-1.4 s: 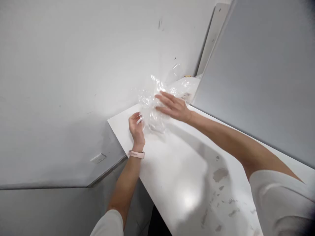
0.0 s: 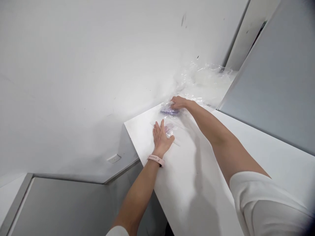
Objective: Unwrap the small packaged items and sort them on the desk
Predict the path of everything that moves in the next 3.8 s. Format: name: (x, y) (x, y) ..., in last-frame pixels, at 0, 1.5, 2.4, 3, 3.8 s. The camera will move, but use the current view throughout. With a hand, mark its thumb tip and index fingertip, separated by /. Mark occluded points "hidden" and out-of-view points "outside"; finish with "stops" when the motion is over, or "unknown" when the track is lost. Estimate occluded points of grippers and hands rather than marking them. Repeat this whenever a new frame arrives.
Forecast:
purple packet in plastic: (170, 110) (192, 140) hidden outside outside
clear zip bag: (170, 131) (185, 177) hidden hidden hidden
left hand: (171, 137)/(163, 121) (198, 166)/(200, 154) unknown
right hand: (171, 108)/(169, 106) (198, 130)/(188, 127) unknown

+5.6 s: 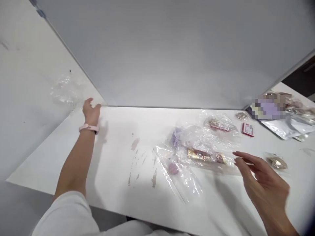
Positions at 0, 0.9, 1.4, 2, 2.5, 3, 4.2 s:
clear zip bag: (177, 173) (179, 183) (201, 214) (197, 189) (192, 195) (215, 208) (147, 224)
round pink wrapped snack: (173, 169) (177, 176) (191, 192) (194, 187) (197, 183) (212, 200) (193, 194)
red packet in clear bag: hidden hidden hidden hidden (83, 90) (75, 132) (75, 132)
right hand: (236, 162)/(235, 155) (188, 186)/(180, 171) (221, 234)/(210, 206) (205, 235)/(186, 222) (205, 202)/(198, 179) (226, 199)/(204, 174) (215, 188)/(204, 179)

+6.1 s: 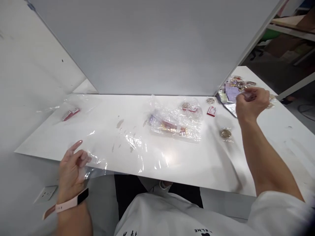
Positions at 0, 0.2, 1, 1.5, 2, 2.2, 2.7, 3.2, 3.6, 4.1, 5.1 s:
clear zip bag: (121, 152) (116, 150) (157, 149) (129, 139) (29, 76) (50, 74) hidden hidden hidden hidden hidden
round pink wrapped snack: (249, 96) (239, 106) (227, 111) stops
small red and white box: (168, 125) (168, 125) (168, 125) (168, 125) (168, 125) (168, 125) (168, 125) (173, 123) (164, 108) (152, 156) (147, 153)
crinkled clear plastic bag: hidden hidden hidden hidden hidden hidden (162, 113) (164, 115) (161, 113) (148, 147) (158, 167)
left hand: (88, 150)/(82, 141) (82, 144)/(76, 140) (145, 158)/(146, 146) (124, 150)/(113, 136) (33, 98)/(19, 94) (53, 91)/(44, 88) (92, 82)/(90, 77) (168, 125)/(178, 121) (160, 111)/(171, 108) (139, 153)/(144, 140) (155, 165)/(157, 162)
right hand: (240, 94)/(241, 92) (233, 98)/(237, 101) (157, 161)/(152, 152) (135, 157)/(126, 150) (128, 153)/(118, 145) (128, 151)/(119, 143) (128, 150)/(122, 146) (143, 163)/(137, 159) (165, 142)/(162, 139) (154, 156)/(155, 143) (167, 166)/(165, 160)

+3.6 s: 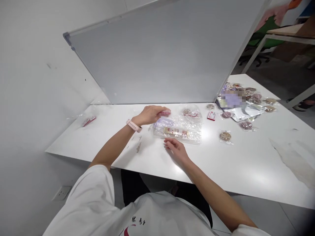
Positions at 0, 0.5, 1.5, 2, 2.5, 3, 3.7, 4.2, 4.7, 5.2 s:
small red and white box: (165, 113) (156, 156) (151, 152) (149, 149) (148, 149) (154, 149) (151, 151) (149, 150) (141, 143) (143, 151)
crinkled clear plastic bag: (163, 118) (152, 148) (161, 165) (161, 169) (153, 170) (156, 169) (157, 171) (155, 171) (156, 170) (171, 157)
left hand: (161, 115)/(171, 113) (144, 152)/(148, 141) (158, 163)/(160, 160) (149, 155)/(147, 146) (148, 149)/(150, 148) (151, 149)/(153, 144) (150, 147)/(151, 143) (147, 145)/(142, 139) (140, 143)/(140, 136) (141, 139)/(147, 142)
right hand: (167, 142)/(165, 140) (158, 155)/(159, 144) (168, 162)/(167, 157) (152, 156)/(152, 149) (152, 159)/(149, 161) (154, 155)/(158, 141) (155, 151)/(153, 150) (153, 155)/(152, 150) (161, 155)/(160, 144) (184, 140)/(183, 139)

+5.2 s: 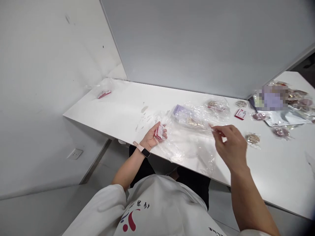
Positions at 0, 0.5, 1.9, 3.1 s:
small red and white box: (159, 133) (167, 134) (255, 141) (270, 95)
crinkled clear plastic bag: (190, 146) (203, 146) (147, 131) (146, 130)
left hand: (160, 121)/(165, 126) (159, 122)/(171, 125) (132, 126)/(133, 125) (142, 130)/(138, 128)
right hand: (214, 131)/(211, 130) (188, 137)/(183, 134) (249, 142)/(260, 134) (259, 94)/(283, 89)

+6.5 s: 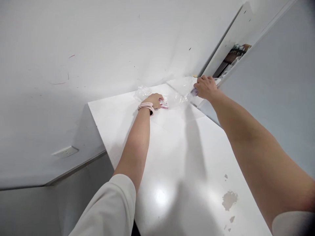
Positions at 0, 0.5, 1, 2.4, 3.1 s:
red packet in clear bag: (163, 104) (164, 91) (201, 66) (189, 167) (188, 157)
purple packet in clear bag: (195, 92) (215, 58) hidden (204, 216) (226, 216)
left hand: (158, 109)/(163, 101) (162, 96)/(162, 83) (196, 80)/(226, 57) (209, 214)/(207, 179) (225, 220)/(219, 185)
right hand: (195, 89)/(196, 89) (220, 51)/(224, 49) unknown

